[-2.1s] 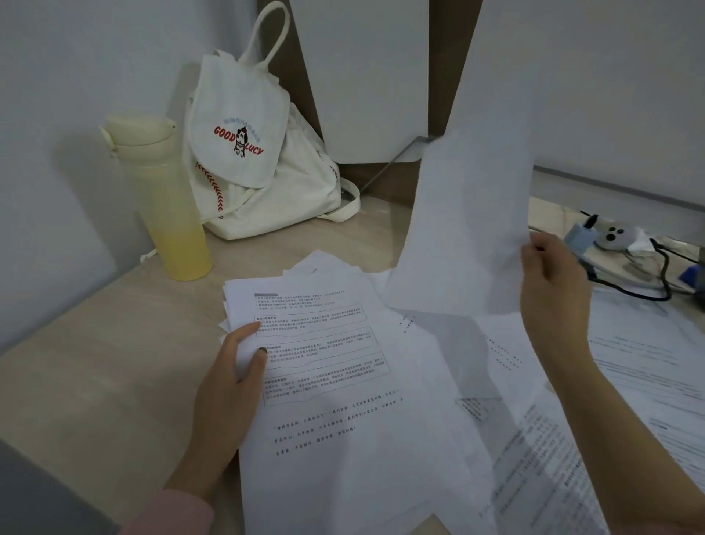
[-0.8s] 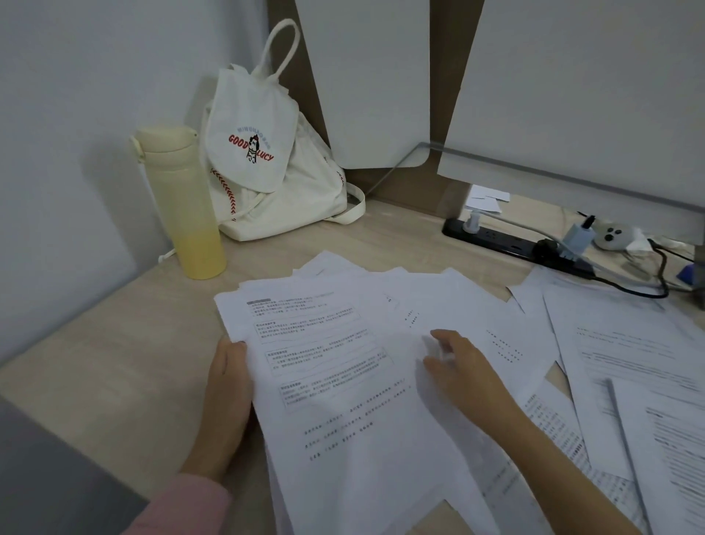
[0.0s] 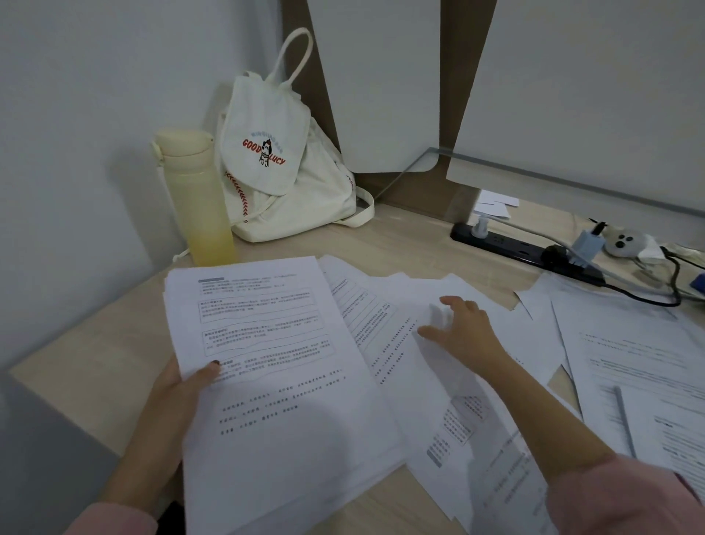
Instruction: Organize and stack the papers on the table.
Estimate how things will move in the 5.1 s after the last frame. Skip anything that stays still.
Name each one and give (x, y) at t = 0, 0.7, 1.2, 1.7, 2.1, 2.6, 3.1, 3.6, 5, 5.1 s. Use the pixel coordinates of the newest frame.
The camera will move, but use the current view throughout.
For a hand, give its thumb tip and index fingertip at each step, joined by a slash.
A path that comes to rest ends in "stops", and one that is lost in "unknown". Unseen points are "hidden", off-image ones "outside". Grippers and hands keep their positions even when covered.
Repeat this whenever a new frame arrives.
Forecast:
stack of printed papers: (281, 386) (292, 387) (345, 402) (375, 367) (470, 246) (504, 292) outside outside outside outside
printed sheet with text boxes: (391, 336) (410, 322) (424, 326) (367, 359) hidden hidden hidden hidden hidden hidden
left hand: (220, 363)/(221, 337) (229, 363)/(230, 333) (291, 345)/(294, 329) (323, 328)/(322, 302) (380, 277)/(374, 237) (393, 329)/(383, 292) (540, 385)/(533, 350) outside (337, 400)/(303, 356) (313, 399)/(256, 354)
right hand: (418, 326)/(440, 296) (489, 295)/(484, 299) (516, 335)/(509, 334) (460, 367)/(466, 347) (519, 307)/(509, 274) (534, 364)/(525, 323) outside outside (426, 389)/(436, 342) (417, 396)/(427, 350)

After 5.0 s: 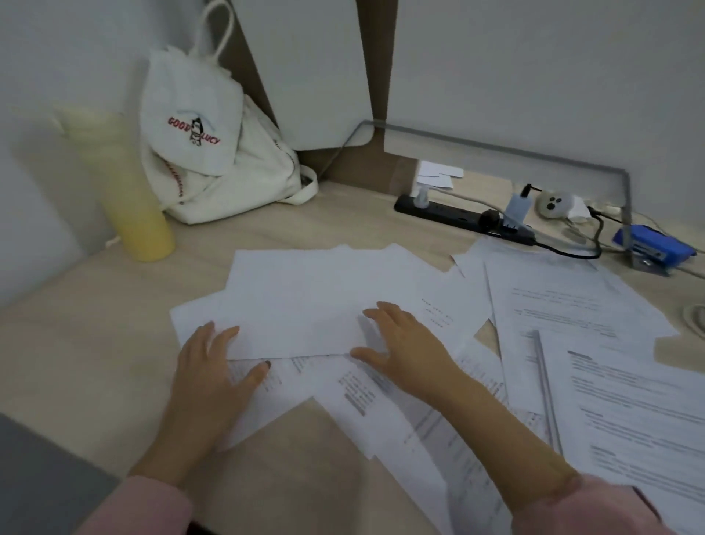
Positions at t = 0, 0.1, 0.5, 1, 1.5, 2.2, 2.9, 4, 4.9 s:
densely printed sheet: (314, 303) (314, 303) (312, 282) (362, 265) (337, 312) (280, 325) (317, 329) hidden hidden
loose bunch of printed sheets: (275, 381) (275, 381) (275, 381) (254, 352) (253, 377) (284, 357) (325, 364) (330, 303) (250, 319)
densely printed sheet: (457, 452) (457, 452) (457, 452) (457, 452) (457, 452) (457, 452) (457, 452) (457, 452) (420, 428)
left hand: (267, 364)/(235, 327) (244, 366)/(187, 329) (239, 365)/(187, 314) (238, 360)/(205, 319) (228, 337)/(225, 320) (213, 341)/(202, 318) (257, 363)/(230, 320) (298, 311)/(295, 298) (205, 334)/(190, 307)
right hand: (349, 344)/(362, 302) (343, 353)/(357, 311) (376, 309)/(377, 322) (429, 270)/(414, 265) (370, 349)/(356, 345) (439, 338)/(438, 316) (422, 295)/(438, 285) (380, 348)/(370, 328) (416, 356)/(434, 352)

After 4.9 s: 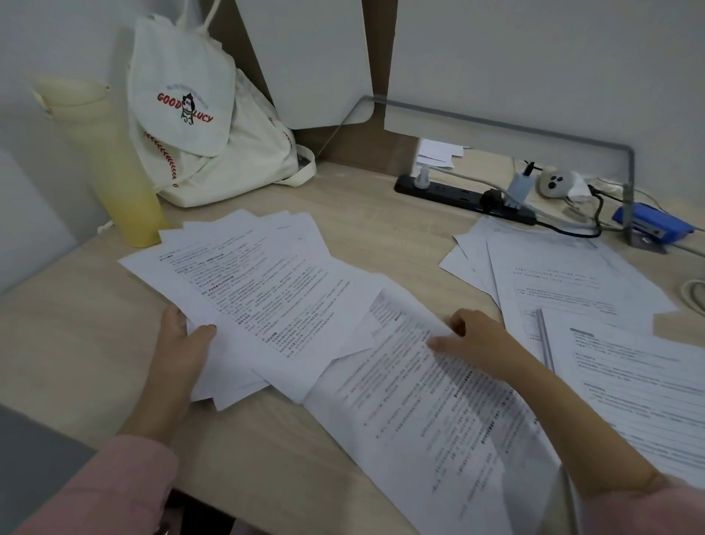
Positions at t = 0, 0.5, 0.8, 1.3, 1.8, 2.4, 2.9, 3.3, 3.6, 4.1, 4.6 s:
loose bunch of printed sheets: (259, 303) (271, 304) (285, 307) (310, 329) (327, 354) (336, 346) (332, 320) (331, 313) (406, 288) (525, 189) (529, 218)
densely printed sheet: (430, 408) (444, 287) (491, 215) (436, 266) (357, 280) (340, 278) (335, 287) (334, 296) hidden hidden hidden
left hand: (212, 319)/(194, 292) (216, 324)/(212, 299) (223, 327)/(225, 302) (270, 334)/(273, 314) (268, 315)/(277, 308) (276, 324)/(280, 314) (297, 307)/(300, 310) (304, 315)/(296, 279) (375, 297)/(371, 248) (447, 248)/(439, 201) (459, 257)/(440, 207)
right hand: (425, 337)/(443, 334) (493, 256)/(501, 242) (539, 210)/(555, 201) (474, 276)/(467, 269) (387, 327)/(374, 328) (442, 295)/(426, 303) (409, 354)/(411, 361) (438, 334)/(443, 338) (491, 279)/(483, 282) (599, 292)/(586, 257) (600, 282)/(593, 255)

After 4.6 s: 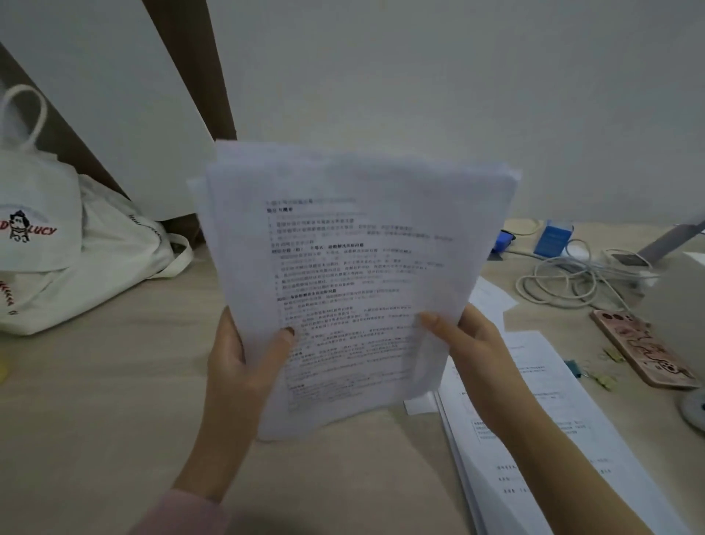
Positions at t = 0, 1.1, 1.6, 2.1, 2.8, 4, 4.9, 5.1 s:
stack of printed papers: (540, 436) (569, 472) (582, 466) (570, 429) (266, 401) (167, 444) stops
loose bunch of printed sheets: (352, 281) (550, 458) hidden hidden hidden hidden hidden hidden
printed sheet with text boxes: (430, 318) (430, 318) (430, 318) (430, 318) (430, 318) (391, 354) (299, 336) (266, 348)
left hand: (297, 333)/(274, 291) (486, 418)/(453, 380) (470, 417)/(465, 410) (461, 405)/(457, 386) (205, 401)/(204, 371) (321, 336)/(323, 328) (246, 366)/(247, 351) (228, 388)/(221, 370)
right hand: (423, 316)/(413, 295) (621, 435)/(606, 416) (615, 444)/(599, 446) (616, 417)/(601, 390) (336, 388)/(325, 358) (461, 379)/(447, 375) (386, 379)/(409, 332) (393, 371)/(387, 346)

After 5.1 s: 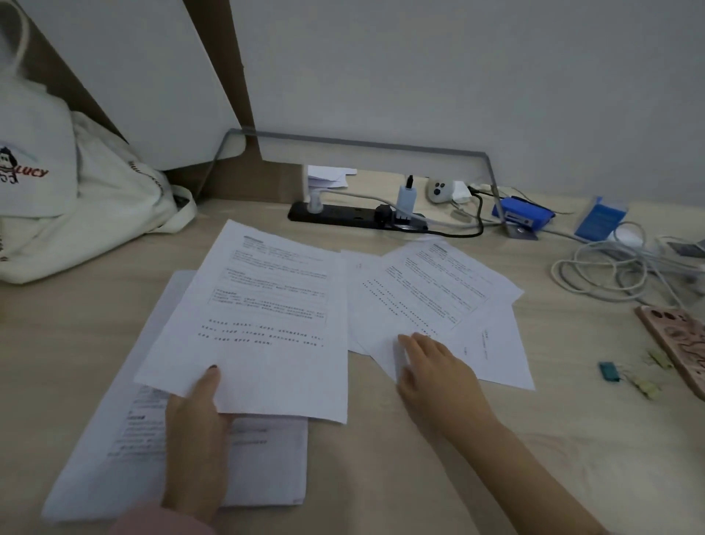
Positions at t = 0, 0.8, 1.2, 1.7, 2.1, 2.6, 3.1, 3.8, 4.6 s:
printed sheet with text boxes: (264, 320) (251, 336) (211, 296) (202, 294) (180, 297) (213, 284) (222, 277) (295, 169) hidden
printed sheet with text boxes: (424, 298) (367, 281) (262, 336) (265, 337) (242, 324) (259, 346) hidden hidden hidden
densely printed sheet: (496, 347) (496, 347) (496, 347) (496, 347) (456, 317) (352, 297) (285, 360) (351, 303) (463, 270)
left hand: (217, 362)/(212, 341) (221, 381)/(218, 356) (239, 395)/(252, 376) (222, 382)/(222, 358) (206, 384)/(201, 363) (221, 383)/(223, 357) (224, 357)/(242, 349) (298, 365)/(277, 323) (365, 308)/(359, 275)
right hand: (403, 357)/(399, 328) (387, 346)/(353, 315) (328, 410)/(289, 399) (388, 360)/(408, 323) (444, 335)/(435, 344) (411, 323)/(385, 325) (385, 345)/(361, 356) (415, 322)/(405, 295) (492, 312)/(485, 281)

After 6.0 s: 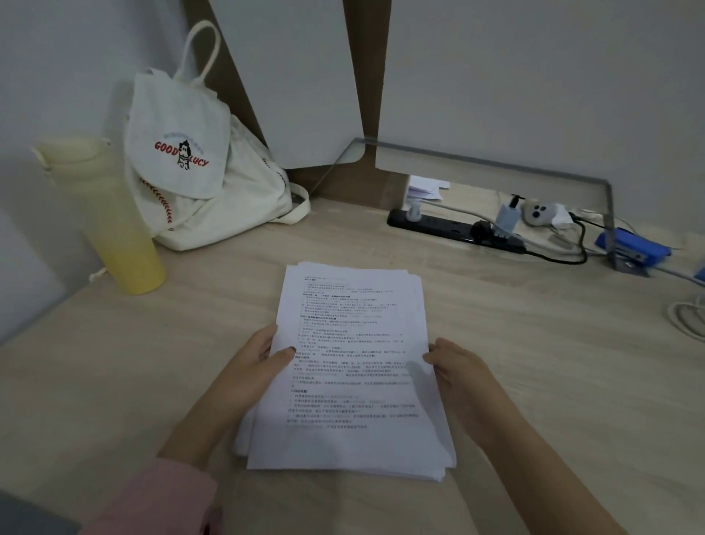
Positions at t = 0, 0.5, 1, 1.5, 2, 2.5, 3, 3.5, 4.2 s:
stack of printed papers: (352, 370) (399, 398) (526, 257) (565, 290) (555, 282) (574, 279) (533, 286) (587, 282) (587, 335)
left hand: (291, 349)/(297, 327) (316, 363)/(327, 349) (393, 259)/(393, 225) (436, 289)/(420, 244) (427, 307)/(426, 265) (475, 201)/(445, 196) (647, 74)/(579, 57) (636, 167)/(609, 166) (418, 314)/(417, 291)
right hand: (422, 361)/(423, 368) (445, 373)/(433, 347) (571, 301)/(559, 260) (587, 308)/(577, 266) (558, 320)/(549, 290) (558, 337)/(546, 315) (561, 339)/(541, 320) (550, 347)/(538, 333) (652, 369)/(619, 336)

